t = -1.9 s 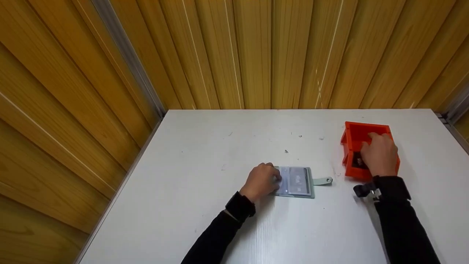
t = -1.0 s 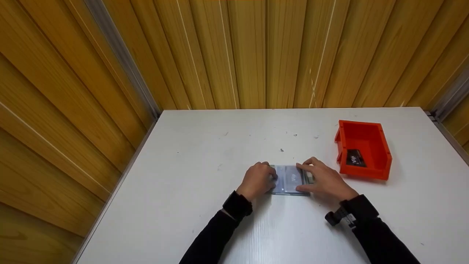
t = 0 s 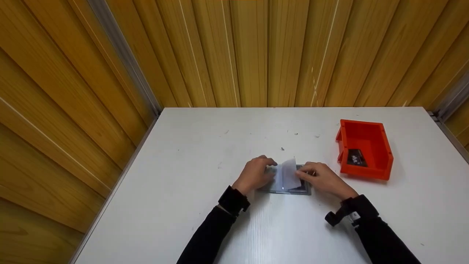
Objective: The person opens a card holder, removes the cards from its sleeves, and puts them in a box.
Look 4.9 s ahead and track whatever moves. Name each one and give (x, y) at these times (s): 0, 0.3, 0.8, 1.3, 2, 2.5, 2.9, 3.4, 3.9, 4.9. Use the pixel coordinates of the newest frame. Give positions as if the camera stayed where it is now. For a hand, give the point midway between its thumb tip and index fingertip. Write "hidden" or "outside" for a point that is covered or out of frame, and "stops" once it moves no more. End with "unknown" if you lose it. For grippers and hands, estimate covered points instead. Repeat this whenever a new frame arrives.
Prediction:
left hand: (279, 172) (281, 160) (282, 182) (277, 183) (291, 174) (289, 170) (290, 170) (293, 172) (291, 173) (292, 176)
right hand: (300, 180) (288, 184) (300, 179) (304, 180) stops

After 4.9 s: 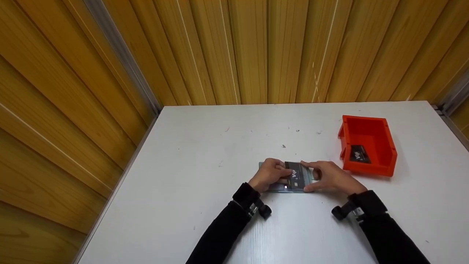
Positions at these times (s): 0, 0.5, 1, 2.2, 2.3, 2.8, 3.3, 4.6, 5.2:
black VIP card: (295, 175) (287, 175) (281, 174) (279, 158) (280, 159) (295, 175) (298, 174) (366, 137) (355, 151)
left hand: (294, 174) (286, 174) (280, 173) (276, 159) (278, 159) (296, 173) (299, 173) (284, 181) (284, 182)
right hand: (306, 179) (306, 179) (306, 179) (307, 165) (307, 156) (304, 162) (307, 163) (377, 132) (357, 149)

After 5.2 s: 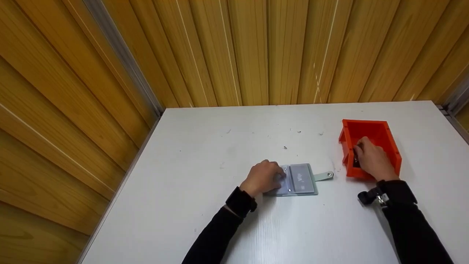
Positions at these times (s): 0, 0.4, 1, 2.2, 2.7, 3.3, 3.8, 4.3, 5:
left hand: (286, 184) (286, 183) (285, 184) (285, 184) (287, 163) (288, 182) (297, 178) stops
right hand: (360, 150) (359, 155) (362, 152) (305, 182) (297, 182) (306, 181) stops

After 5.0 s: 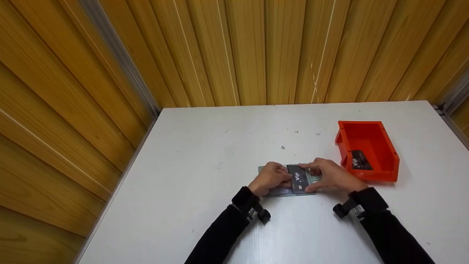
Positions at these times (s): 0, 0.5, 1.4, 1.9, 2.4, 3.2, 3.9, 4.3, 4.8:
black VIP card: (298, 178) (289, 179) (275, 158) (279, 161) (294, 172) (297, 174) (339, 146) (377, 138) (364, 146)
left hand: (296, 179) (286, 180) (270, 161) (274, 163) (290, 173) (295, 176) (285, 177) (281, 181) (281, 181)
right hand: (307, 181) (306, 181) (307, 181) (303, 158) (299, 159) (304, 164) (348, 137) (388, 131) (376, 138)

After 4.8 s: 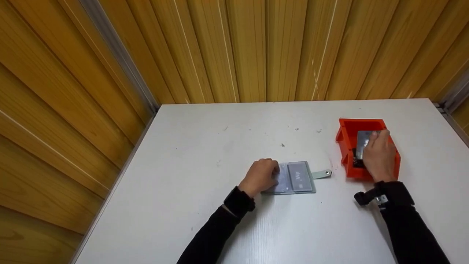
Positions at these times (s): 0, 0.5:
black VIP card: (365, 144) (357, 151)
right hand: (378, 136) (362, 149)

